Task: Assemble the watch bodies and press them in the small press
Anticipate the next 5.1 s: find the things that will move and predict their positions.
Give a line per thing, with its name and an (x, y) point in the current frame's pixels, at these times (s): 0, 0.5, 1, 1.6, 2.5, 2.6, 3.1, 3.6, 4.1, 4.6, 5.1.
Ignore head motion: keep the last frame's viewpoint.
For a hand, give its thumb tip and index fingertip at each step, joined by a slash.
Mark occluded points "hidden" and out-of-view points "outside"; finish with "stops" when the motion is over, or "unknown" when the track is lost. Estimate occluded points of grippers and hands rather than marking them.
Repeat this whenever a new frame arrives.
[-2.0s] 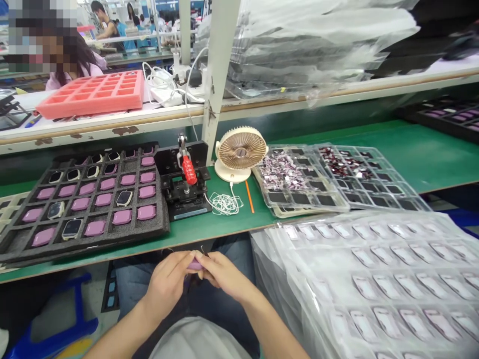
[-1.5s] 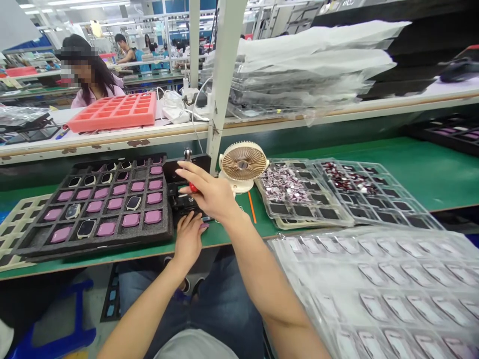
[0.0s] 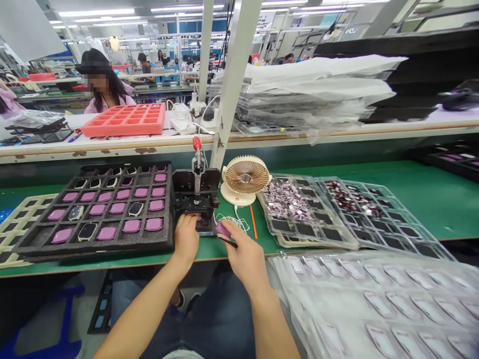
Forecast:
purple smartwatch body: (222, 229) (146, 200) (145, 190) (143, 180) stops
smartwatch body with yellow battery: (127, 182) (127, 182) (127, 182) (127, 182) (126, 177) (117, 174) (152, 254) (169, 268) (171, 267) (180, 266) (191, 279)
black tweezers: (227, 240) (181, 206) (134, 171) (189, 145) (224, 268) (227, 271) (194, 277) (202, 294) (205, 306) (247, 263) (249, 243)
red-handled press lever: (197, 144) (197, 144) (197, 144) (197, 137) (198, 192) stops
right hand: (224, 237)/(218, 221) (145, 205)/(144, 198) (136, 168)/(140, 169) (189, 148)/(187, 134) (243, 245)/(221, 256) (244, 249)/(219, 262) (180, 275)/(178, 270) (182, 283)/(174, 278) (184, 288)/(175, 283) (230, 245)/(230, 237) (237, 233)/(234, 235)

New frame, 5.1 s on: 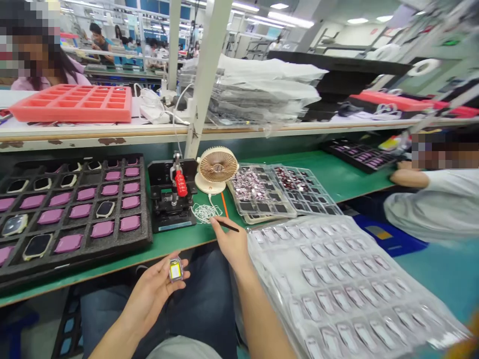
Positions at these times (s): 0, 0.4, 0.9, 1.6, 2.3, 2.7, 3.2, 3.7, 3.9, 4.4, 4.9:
smartwatch body with yellow battery: (176, 270) (188, 284) (175, 280) (165, 268) (170, 262) (173, 258) (174, 258) (177, 262) (178, 265) (193, 272) (220, 290)
black tweezers: (226, 225) (253, 181) (261, 185) (190, 258) (198, 264) (200, 266) hidden hidden hidden (198, 278) (266, 234)
left hand: (172, 262)/(179, 252) (183, 274)/(186, 263) (174, 272)/(175, 258) (163, 263)/(169, 255) (164, 261)/(169, 253) (166, 257)/(170, 251) (174, 266)/(169, 255) (175, 271)/(169, 259) (175, 275)/(170, 261) (182, 282)/(180, 264) (202, 290)/(201, 277)
right hand: (215, 219)/(212, 220) (248, 185)/(252, 188) (254, 188)/(259, 191) (182, 259)/(176, 266) (186, 263)/(182, 261) (188, 264)/(183, 260) (181, 277)/(177, 275) (183, 280)/(178, 282) (180, 280)/(179, 279) (178, 291)/(185, 273) (263, 239)/(267, 242)

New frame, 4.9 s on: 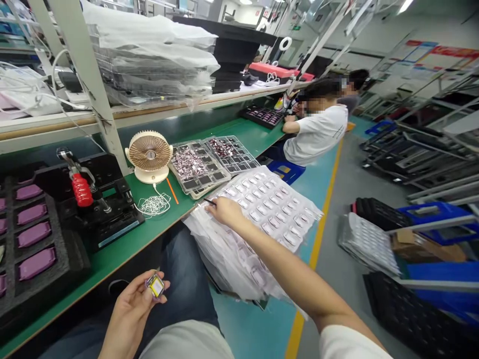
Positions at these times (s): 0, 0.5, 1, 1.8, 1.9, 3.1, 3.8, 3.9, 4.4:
smartwatch body with yellow battery: (156, 286) (155, 280) (139, 296) (129, 293) (129, 291) (138, 282) (125, 232) (124, 232) (124, 248)
black tweezers: (210, 202) (192, 241) (168, 264) (154, 306) (151, 313) (154, 280) hidden hidden hidden
red-handled press lever: (82, 189) (82, 189) (82, 189) (82, 189) (82, 189) (82, 189) (83, 190) (81, 193) (50, 121)
purple watch back cover: hidden (177, 241) (146, 275) (130, 290) (130, 288) (138, 281) (125, 232) (124, 232) (124, 248)
left hand: (154, 287)/(154, 272) (150, 280)/(156, 264) (132, 297)/(141, 275) (129, 305)/(125, 278) (129, 302)/(125, 275) (132, 288)/(138, 271) (123, 233)/(129, 226) (122, 235)/(129, 228) (119, 253)/(125, 240)
right hand: (209, 207)/(213, 209) (183, 235)/(184, 237) (152, 279)/(148, 277) (144, 302)/(131, 294) (146, 299)/(130, 291) (137, 268)/(149, 284) (86, 201)/(54, 189) (65, 201)/(44, 192) (113, 223)/(102, 222)

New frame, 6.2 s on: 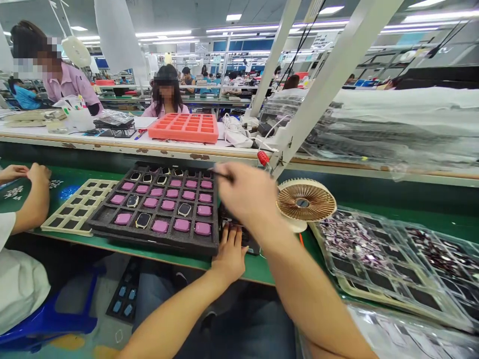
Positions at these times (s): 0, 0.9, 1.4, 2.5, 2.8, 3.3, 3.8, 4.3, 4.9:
smartwatch body with yellow battery: (207, 175) (207, 175) (207, 176) (229, 251) (238, 274) (238, 280) (237, 283) (240, 288) (246, 288)
black tweezers: (222, 175) (261, 259) (284, 307) (279, 291) (274, 314) (268, 327) (271, 303) (286, 284) (300, 343)
red-handled press lever: (263, 158) (266, 204) stops
left hand: (245, 248)/(242, 229) (213, 245)/(229, 247) (218, 176)/(213, 171) (229, 246)/(230, 232) (238, 278)/(234, 258) (236, 284)/(231, 263) (242, 278)/(238, 263) (249, 288)/(245, 275) (256, 290)/(247, 278)
right hand: (217, 168)/(217, 170) (284, 228)/(274, 217) (267, 283)/(261, 298) (259, 279)/(253, 269) (245, 291)/(248, 278) (246, 295)/(244, 283) (255, 290)/(249, 276) (280, 275)/(271, 272) (267, 317)/(266, 302)

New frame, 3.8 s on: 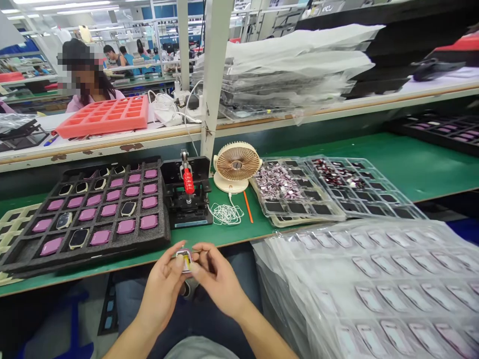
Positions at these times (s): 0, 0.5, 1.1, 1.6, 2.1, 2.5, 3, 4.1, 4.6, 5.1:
smartwatch body with yellow battery: (184, 260) (190, 262) (190, 262) (190, 263) (192, 260) (194, 264) (199, 268) (188, 255) stops
black tweezers: (210, 266) (229, 241) (228, 292) (228, 299) (232, 283) (236, 222) (299, 207) (218, 289) (208, 274) (209, 279)
left hand: (182, 256)/(184, 241) (193, 261)/(194, 249) (197, 261)/(195, 251) (196, 262)/(195, 251) (190, 256)/(194, 247) (197, 262)/(198, 257) (202, 268)/(204, 262) (181, 252)/(185, 245) (184, 261)/(181, 244) (187, 264)/(183, 248)
right hand: (194, 261)/(194, 250) (222, 236)/(218, 236) (206, 281)/(198, 271) (207, 282)/(197, 275) (216, 276)/(217, 272) (230, 216)/(228, 212) (289, 201)/(279, 207) (199, 275)/(191, 270) (192, 274)/(192, 266) (199, 271)/(193, 271)

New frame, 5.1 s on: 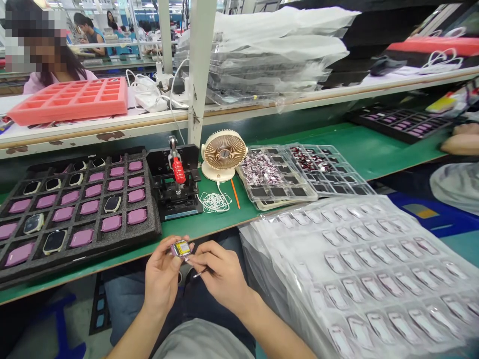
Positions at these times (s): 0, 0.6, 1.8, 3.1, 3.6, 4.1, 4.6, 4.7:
smartwatch body with yellow battery: (180, 249) (194, 260) (214, 284) (196, 263) (197, 270) (194, 267) (195, 259) (198, 259)
black tweezers: (204, 267) (211, 277) (358, 266) (220, 294) (221, 303) (214, 294) (213, 266) hidden
left hand: (181, 255)/(175, 240) (188, 257)/(189, 243) (220, 283)/(217, 272) (191, 261)/(194, 248) (195, 277)/(191, 257) (190, 263)/(188, 255) (196, 265)/(189, 246) (196, 270)/(193, 252)
right hand: (193, 260)/(188, 261) (197, 280)/(198, 249) (350, 267)/(346, 263) (205, 279)/(200, 268) (207, 283)/(198, 275) (203, 277)/(199, 261) (200, 260)/(208, 275) (201, 255)/(208, 270)

